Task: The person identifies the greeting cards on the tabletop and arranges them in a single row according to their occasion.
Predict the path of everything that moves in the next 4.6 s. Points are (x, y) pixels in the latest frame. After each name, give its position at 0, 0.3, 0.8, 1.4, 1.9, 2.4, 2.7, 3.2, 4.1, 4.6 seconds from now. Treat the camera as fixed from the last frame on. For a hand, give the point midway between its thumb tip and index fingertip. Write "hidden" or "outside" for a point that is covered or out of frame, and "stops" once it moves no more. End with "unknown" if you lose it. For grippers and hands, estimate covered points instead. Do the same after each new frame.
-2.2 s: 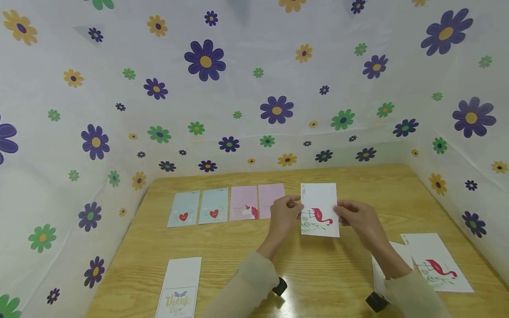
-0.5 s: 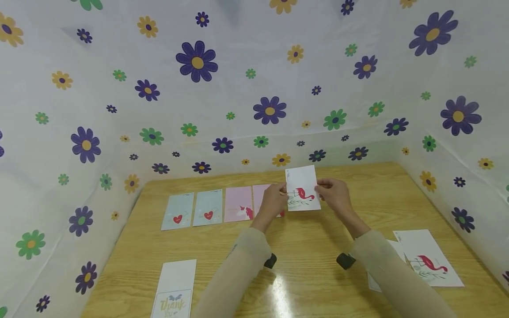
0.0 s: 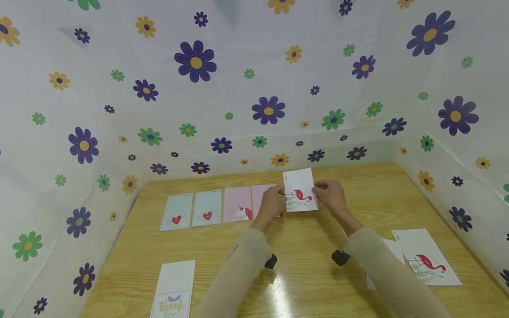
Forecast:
left hand: (286, 193) (287, 197) (286, 199) (284, 204) (284, 201) (284, 202) (285, 204) (288, 199) (315, 205) (332, 216)
right hand: (313, 186) (313, 187) (311, 190) (310, 192) (309, 193) (309, 194) (308, 194) (310, 192) (344, 195) (362, 206)

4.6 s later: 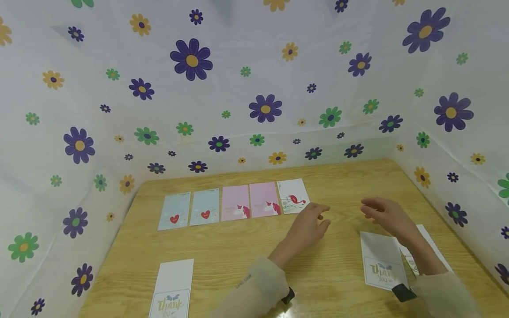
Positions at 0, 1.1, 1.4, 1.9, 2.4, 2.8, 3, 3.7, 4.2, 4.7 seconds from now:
white flamingo greeting card: (427, 245) (427, 245) (426, 245) (423, 246) (421, 247) (416, 226) (410, 225) (374, 218) (350, 201) (335, 190)
left hand: (329, 213) (376, 238) (387, 241) (382, 240) (387, 241) (384, 233) (382, 228) (356, 212) (333, 197) (319, 189)
right hand: (359, 203) (416, 235) unknown

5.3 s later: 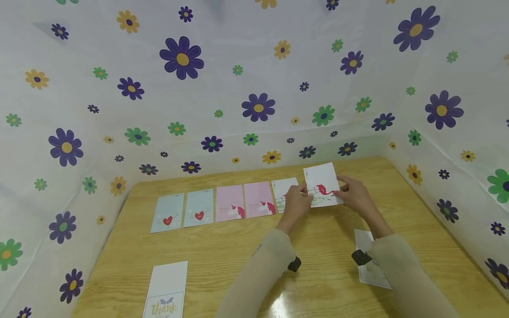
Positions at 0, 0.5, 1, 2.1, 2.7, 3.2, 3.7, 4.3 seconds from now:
white flamingo greeting card: (323, 185) (323, 187) (321, 188) (318, 192) stops
left hand: (310, 194) (307, 199) (305, 199) (307, 197) (308, 197) (308, 197) (309, 194) (322, 205)
right hand: (334, 184) (333, 185) (331, 187) (329, 193) (328, 193) (329, 193) (335, 191) (351, 197)

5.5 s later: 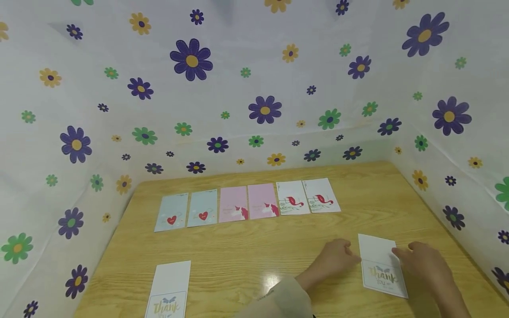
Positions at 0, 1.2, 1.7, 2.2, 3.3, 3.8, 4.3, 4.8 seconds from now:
white thank-you card with gold lettering: (382, 264) (379, 265) (377, 264) (379, 262) (356, 232) (355, 220) (355, 209) (357, 201)

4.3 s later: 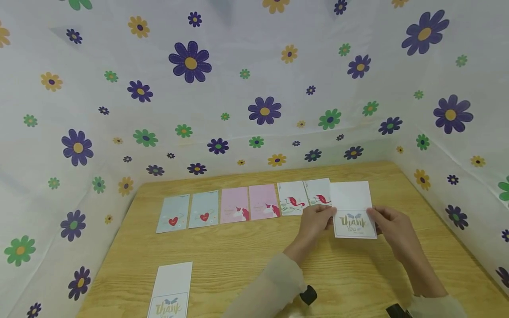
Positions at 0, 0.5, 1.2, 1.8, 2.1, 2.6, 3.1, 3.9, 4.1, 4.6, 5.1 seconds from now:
white thank-you card with gold lettering: (353, 209) (354, 201) (348, 193) (347, 190) (348, 191) (351, 186) (354, 187) (358, 188) (357, 189) (355, 192) (353, 193)
left hand: (334, 209) (334, 200) (329, 193) (330, 196) (336, 203) (338, 203) (344, 201) (347, 205) (347, 206) (348, 210) (347, 211)
right hand: (365, 207) (366, 200) (361, 197) (360, 196) (361, 196) (364, 194) (368, 194) (372, 193) (371, 193) (369, 195) (367, 197)

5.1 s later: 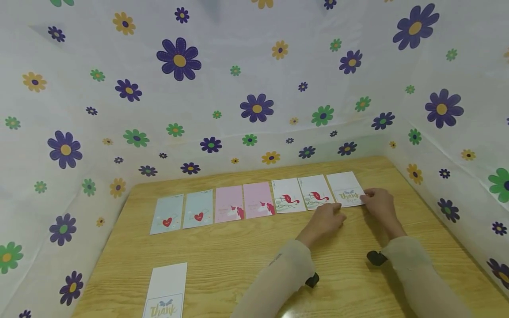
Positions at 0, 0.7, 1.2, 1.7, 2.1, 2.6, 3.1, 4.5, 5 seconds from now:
left hand: (341, 207) (341, 211) (335, 214) (305, 217) (269, 217) (234, 221) (196, 226) (163, 260) (168, 266)
right hand: (361, 193) (358, 194) (356, 194) (353, 189) (330, 195) (300, 210) (273, 226) (203, 256) (190, 266)

